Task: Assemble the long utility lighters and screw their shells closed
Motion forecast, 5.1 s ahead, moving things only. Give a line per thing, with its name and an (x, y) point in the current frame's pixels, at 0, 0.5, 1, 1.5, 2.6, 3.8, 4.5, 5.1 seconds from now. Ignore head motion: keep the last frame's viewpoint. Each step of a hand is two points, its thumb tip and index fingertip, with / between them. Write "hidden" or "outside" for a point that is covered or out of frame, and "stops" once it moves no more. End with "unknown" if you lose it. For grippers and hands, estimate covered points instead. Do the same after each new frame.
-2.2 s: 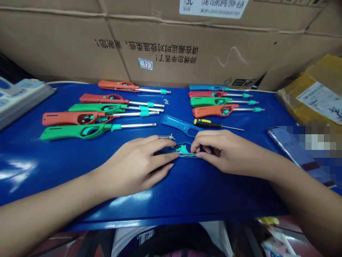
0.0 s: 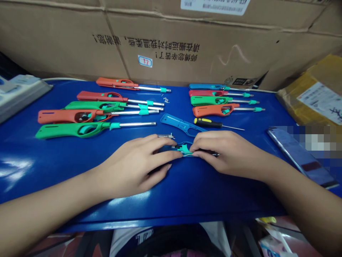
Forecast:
translucent lighter fuel tank: (164, 136) (164, 136) (164, 136) (160, 137) (162, 151) (161, 153) stops
left hand: (167, 165)/(183, 156) (168, 165)/(184, 157) (169, 164)/(183, 156) (160, 141)/(165, 134) (170, 157)/(177, 151) (171, 157)/(178, 153) stops
right hand: (195, 153)/(192, 156) (196, 153)/(192, 156) (200, 152)/(193, 157) (200, 152)/(194, 151) (189, 150)/(188, 151) (187, 154)/(188, 159) stops

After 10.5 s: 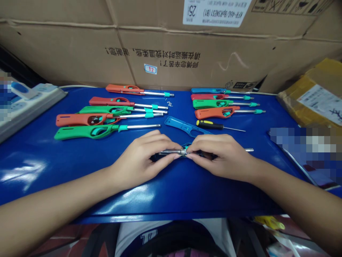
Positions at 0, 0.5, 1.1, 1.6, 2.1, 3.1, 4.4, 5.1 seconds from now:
left hand: (178, 157)/(184, 151) (178, 157)/(184, 152) (167, 154)/(175, 152) (170, 155)/(175, 150) (174, 156)/(174, 150) (173, 152)/(172, 147) (172, 158)/(184, 149) (160, 158)/(187, 154)
right hand: (190, 157)/(188, 157) (192, 155)/(187, 158) (195, 149)/(187, 146) (193, 150)/(185, 147) (189, 164)/(175, 153) (189, 156)/(178, 149) (206, 142)/(196, 138) (207, 151)/(205, 154)

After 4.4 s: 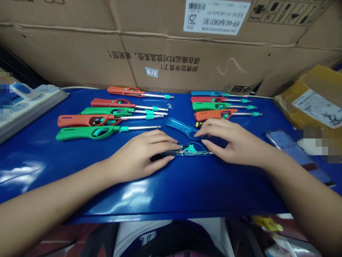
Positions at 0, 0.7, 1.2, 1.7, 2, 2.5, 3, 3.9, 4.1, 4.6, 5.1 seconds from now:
left hand: (172, 158)/(183, 150) (160, 159)/(186, 154) (160, 159)/(186, 154) (161, 161)/(187, 153) (161, 161)/(187, 154) (162, 160)/(187, 153) (162, 160)/(188, 154) (163, 158)/(187, 151) (163, 158)/(187, 150) (170, 153)/(179, 135) (164, 141)/(175, 123)
right hand: (205, 143)/(195, 140) (206, 152)/(204, 155) (203, 150)/(201, 152) (202, 150)/(200, 151) (200, 150)/(199, 151) (202, 150)/(197, 152) (197, 152)/(196, 156) (206, 150)/(209, 149) (205, 150)/(209, 151) (200, 142)/(200, 141) (201, 129)/(203, 135)

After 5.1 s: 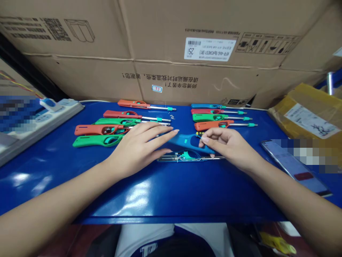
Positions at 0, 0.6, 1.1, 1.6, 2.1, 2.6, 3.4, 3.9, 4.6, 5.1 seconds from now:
blue utility lighter body with green trigger: (188, 158) (186, 159) (184, 160) (184, 160) (185, 159) (185, 160) (185, 154) (184, 152) (184, 156) (183, 150)
blue lighter shell half: (185, 142) (180, 152) (178, 155) (179, 156) (179, 156) (179, 157) (179, 151) (178, 150) (179, 154) (178, 148)
left hand: (167, 149)/(178, 133) (167, 161)/(174, 149) (169, 162)/(172, 154) (169, 164)/(171, 155) (169, 163)/(171, 155) (169, 165)/(170, 156) (171, 159)/(172, 153) (174, 147)/(175, 155) (176, 161)/(184, 155) (175, 155)/(180, 147)
right hand: (200, 138)/(202, 143) (191, 160)/(184, 146) (189, 161)/(183, 150) (189, 163)/(184, 150) (190, 163)/(185, 152) (190, 165)/(185, 152) (193, 155)/(192, 154) (191, 161)/(184, 146) (190, 163)/(183, 157) (192, 155)/(186, 151)

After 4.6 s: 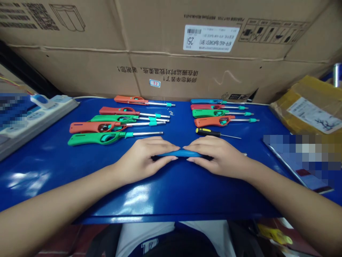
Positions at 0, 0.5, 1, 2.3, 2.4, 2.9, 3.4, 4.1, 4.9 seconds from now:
blue utility lighter body with green trigger: (184, 153) (183, 147) (183, 143) (177, 145) (178, 145) (177, 147) (187, 151) (190, 160) (196, 161)
blue lighter shell half: (179, 151) (178, 145) (177, 141) (172, 147) (172, 147) (172, 149) (182, 149) (182, 159) (188, 160)
black and yellow screwdriver: (213, 133) (213, 133) (213, 133) (213, 133) (213, 133) (213, 133) (213, 133) (210, 131) (192, 117)
left hand: (176, 158)/(184, 152) (175, 152)/(180, 144) (168, 143)/(170, 138) (174, 149)/(167, 157) (174, 148)/(167, 157) (174, 146)/(165, 162) (176, 156)/(181, 150) (166, 166)/(174, 155) (178, 171)/(182, 154)
right hand: (191, 161)/(182, 154) (192, 152)/(186, 148) (202, 146)/(196, 146) (200, 148)/(195, 146) (199, 148)/(194, 147) (198, 149)/(193, 148) (200, 147)/(200, 146) (206, 134)/(207, 130) (193, 123)/(190, 114)

